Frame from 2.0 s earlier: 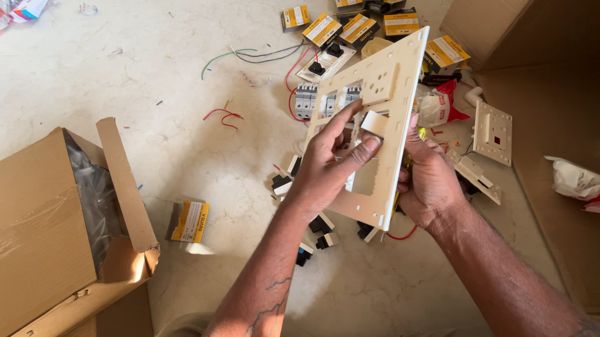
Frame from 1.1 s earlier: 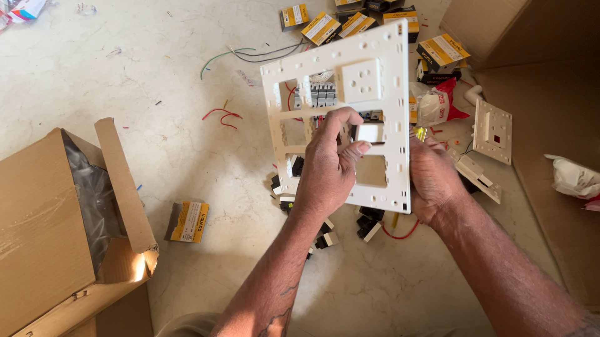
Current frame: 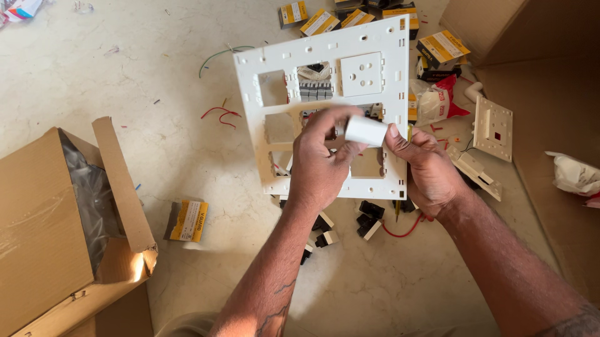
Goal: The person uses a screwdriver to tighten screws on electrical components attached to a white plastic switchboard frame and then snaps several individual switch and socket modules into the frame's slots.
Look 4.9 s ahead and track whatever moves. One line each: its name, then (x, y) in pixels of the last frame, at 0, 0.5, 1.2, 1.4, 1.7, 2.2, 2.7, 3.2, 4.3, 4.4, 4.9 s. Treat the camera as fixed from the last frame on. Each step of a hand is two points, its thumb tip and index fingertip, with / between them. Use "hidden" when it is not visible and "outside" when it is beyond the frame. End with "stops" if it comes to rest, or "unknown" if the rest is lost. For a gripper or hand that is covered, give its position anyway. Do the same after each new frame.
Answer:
white plastic switchboard frame: (326, 112) (309, 133) (312, 125) (314, 121) (315, 118) (322, 113) (303, 108) (342, 80) (245, 89) (248, 88) (279, 100)
yellow-handled screwdriver: (409, 159) (387, 153) (388, 154) (387, 152) (402, 151) (407, 153) (399, 155) (405, 171) (381, 201) (377, 203) (367, 229)
white rocker switch module: (365, 131) (346, 133) (360, 141) (359, 142) (356, 141) (362, 141) (350, 142) (374, 116) (287, 100) (290, 100) (325, 129)
small black and white module: (326, 239) (326, 239) (326, 239) (326, 239) (326, 239) (326, 239) (326, 239) (326, 239) (337, 214) stops
left hand: (364, 140)/(356, 113) (345, 148)/(339, 123) (347, 151)/(336, 113) (349, 145)/(335, 113) (347, 140)/(335, 112) (366, 139)/(342, 114) (335, 136)/(329, 112) (302, 112)/(252, 80) (223, 112)/(227, 112) (225, 113)/(229, 113) (253, 112)/(255, 115)
right hand: (389, 125)/(373, 131) (354, 157)/(364, 121) (359, 156)/(371, 135) (359, 160)/(376, 135) (361, 150)/(368, 147) (368, 147)/(376, 145) (371, 138)/(373, 148) (394, 129)/(401, 141) (345, 201)/(347, 193) (335, 208)/(336, 194) (330, 250)/(323, 227)

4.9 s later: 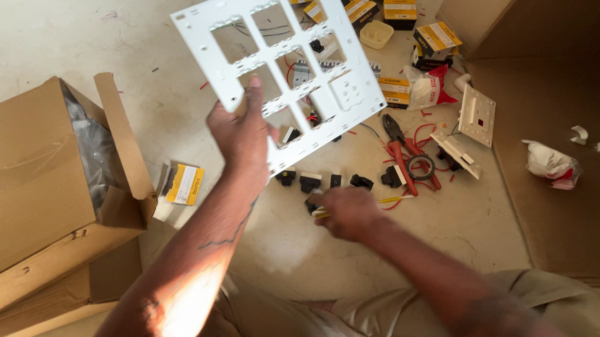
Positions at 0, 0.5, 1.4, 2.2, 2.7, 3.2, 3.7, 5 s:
white plastic switchboard frame: (281, 70) (234, 65) (282, 72) (326, 84) (334, 87) (342, 104) (348, 106) (368, 125)
yellow-handled screwdriver: (354, 206) (390, 164) (357, 210) (353, 223) (399, 134) (418, 129) (422, 127) (340, 179)
white rocker switch module: (322, 103) (278, 79) (316, 103) (342, 126) (345, 132) (349, 146) (353, 150) hidden
black and white switch module with blue dot: (315, 203) (315, 203) (313, 196) (316, 224) (343, 114) (399, 75) (390, 84) (294, 152)
left hand: (256, 79)/(257, 84) (211, 76)/(212, 82) (256, 82)/(259, 89) (294, 92)/(291, 103) (300, 95)/(297, 100) (310, 106)/(307, 109) (315, 109)/(313, 111) (346, 139)/(346, 141)
right hand: (317, 224)/(313, 202) (383, 176)/(382, 161) (336, 222)/(337, 210) (328, 242)/(327, 220) (383, 142)/(382, 156) (394, 124)/(407, 121) (400, 122)/(406, 120) (308, 193)/(316, 159)

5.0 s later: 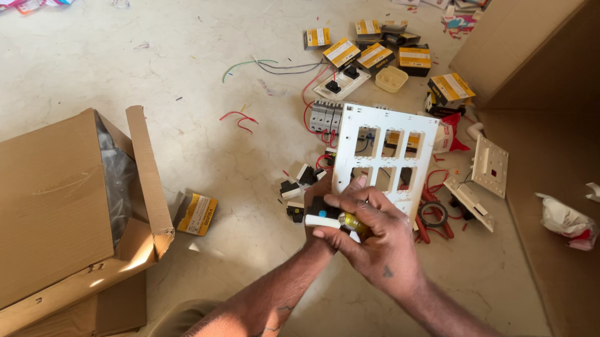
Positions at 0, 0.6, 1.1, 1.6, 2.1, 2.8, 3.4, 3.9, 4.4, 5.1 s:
white plastic switchboard frame: (382, 168) (375, 164) (356, 166) (353, 166) (356, 162) (357, 166) (367, 170) (364, 169) (342, 136) (347, 134)
yellow-handled screwdriver: (354, 223) (351, 226) (362, 225) (369, 212) (383, 200) (382, 205) (388, 209) (388, 196) (434, 197) (448, 196)
black and white switch module with blue dot: (323, 213) (318, 222) (327, 217) (334, 206) (353, 194) (349, 195) (350, 197) (354, 191) (417, 152) (435, 145)
left hand: (360, 181)/(360, 182) (356, 175)/(349, 180) (337, 167)/(337, 169) (336, 170)/(338, 173) (340, 166)/(339, 174) (338, 169)/(340, 173) (351, 180)/(347, 177) (350, 171)/(346, 170) (315, 135)/(319, 146) (305, 131)/(316, 149)
right hand: (321, 235)/(331, 201) (325, 245)/(322, 210) (331, 240)/(335, 209) (333, 231)/(347, 208) (349, 208)/(353, 194) (348, 205)/(361, 189) (356, 204)/(363, 188) (361, 191)/(359, 192) (427, 160)/(424, 163) (447, 148)/(447, 156)

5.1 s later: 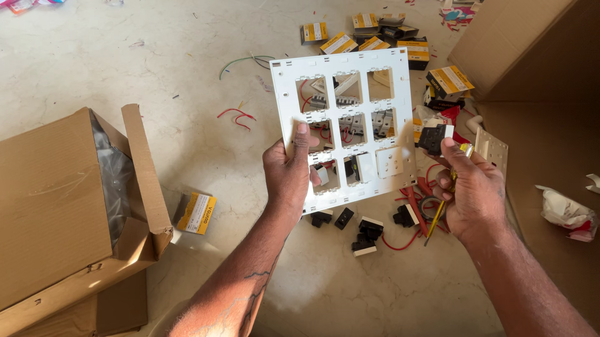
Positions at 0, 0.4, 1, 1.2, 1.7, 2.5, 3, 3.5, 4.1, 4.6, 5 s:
white plastic switchboard frame: (346, 129) (348, 129) (347, 129) (345, 129) (361, 135) (373, 143) (372, 143) (356, 143) stops
yellow-handled screwdriver: (448, 190) (442, 183) (439, 184) (436, 184) (453, 176) (445, 162) (445, 163) (425, 166) (421, 165) stops
white rocker switch module: (364, 168) (365, 168) (365, 167) (365, 167) (373, 175) (376, 184) (375, 185) (367, 179) stops
black and white switch module with blue dot: (435, 139) (415, 142) (405, 151) (398, 153) (420, 139) (409, 146) (407, 146) (402, 150) (396, 150) stops
left hand: (303, 126)/(315, 145) (297, 125)/(318, 136) (294, 125)/(319, 141) (294, 126)/(318, 144) (310, 128)/(329, 149) (326, 134)/(338, 156) (322, 135)/(337, 156) (310, 135)/(325, 154) (303, 132)/(322, 152) stops
right hand: (447, 142)/(446, 149) (434, 145)/(431, 160) (412, 159)/(414, 163) (407, 161)/(409, 165) (427, 150)/(429, 151) (406, 155)/(423, 156) (405, 153)/(423, 154) (392, 161)/(407, 167) (387, 162)/(403, 164) (386, 163)/(403, 165) (387, 163)/(402, 160)

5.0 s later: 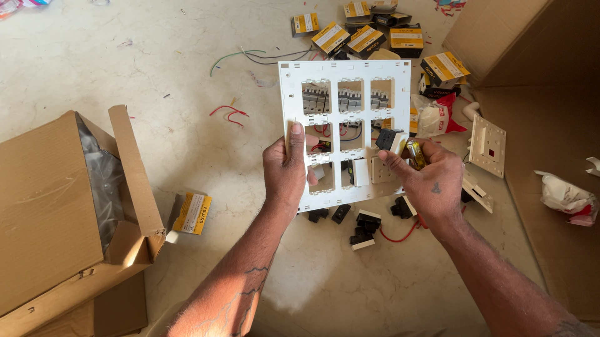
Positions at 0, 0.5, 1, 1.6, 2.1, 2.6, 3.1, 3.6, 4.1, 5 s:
white plastic switchboard frame: (346, 135) (345, 136) (350, 139) (382, 151) (392, 153) (392, 154) (364, 142) (366, 141) (360, 140) (369, 146)
yellow-handled screwdriver: (416, 157) (385, 174) (392, 165) (377, 175) (380, 174) (376, 178) (427, 157) (438, 153) (438, 153) (406, 165)
white rocker switch module: (359, 172) hidden hidden hidden hidden hidden (375, 180) (378, 181) (373, 179) (379, 186)
black and white switch module with blue dot: (391, 141) (360, 163) (364, 151) (352, 160) (358, 162) (359, 162) (401, 133) (413, 126) (414, 126) (380, 143)
left hand: (297, 125)/(317, 147) (299, 128)/(314, 149) (304, 132)/(320, 149) (332, 147)/(348, 161) (339, 149)/(353, 163) (341, 148)/(350, 168) (313, 133)/(333, 143) (308, 131)/(332, 146) (305, 132)/(329, 148) (318, 137)/(337, 148)
right hand: (383, 154)/(398, 150) (354, 183)/(373, 136) (358, 170)/(380, 133) (341, 180)/(363, 162) (346, 183)/(364, 173) (349, 178)/(363, 176) (401, 138)/(406, 165) (412, 134)/(414, 156) (411, 134)/(415, 157) (381, 151)/(385, 171)

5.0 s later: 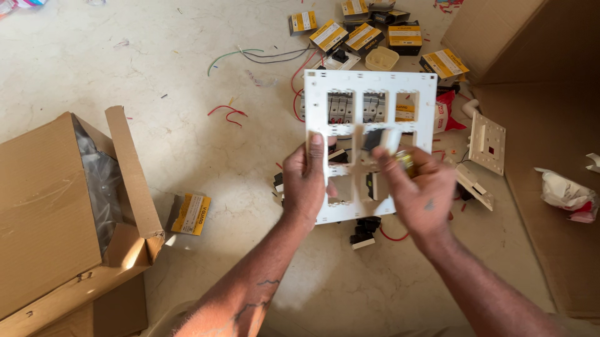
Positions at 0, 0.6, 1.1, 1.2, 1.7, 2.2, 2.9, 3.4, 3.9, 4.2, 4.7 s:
white plastic switchboard frame: (368, 145) (384, 153) (391, 155) (389, 154) (395, 155) (356, 143) (343, 118) (336, 122) (294, 108) (297, 93) (295, 79)
yellow-handled screwdriver: (406, 164) (377, 181) (375, 182) (375, 184) (376, 186) (480, 165) (479, 165) (469, 169) (458, 174) (457, 174) (452, 176)
white rocker switch module: (379, 185) hidden hidden hidden hidden (355, 185) (334, 170) (346, 167) (307, 144) (283, 130) (241, 105)
black and white switch module with blue dot: (380, 141) (356, 159) (355, 159) (357, 160) (358, 160) (453, 126) (492, 118) (481, 119) (465, 120) (461, 120) (455, 123)
left hand: (317, 136)/(336, 147) (336, 146)/(351, 159) (335, 147)/(350, 165) (336, 149)/(351, 166) (332, 145)/(347, 163) (284, 122)/(311, 139) (267, 118)/(306, 126) (273, 113)/(295, 133) (295, 122)/(294, 117) (318, 139)/(300, 115) (294, 135)/(292, 128)
right hand: (381, 150)/(385, 169) (347, 173)/(363, 173) (347, 174)/(363, 181) (349, 175)/(363, 182) (349, 176)/(364, 183) (471, 138)/(467, 176) (513, 130)/(482, 138) (506, 125)/(485, 137) (487, 126)/(476, 132) (481, 125)/(469, 137) (476, 126)/(463, 141)

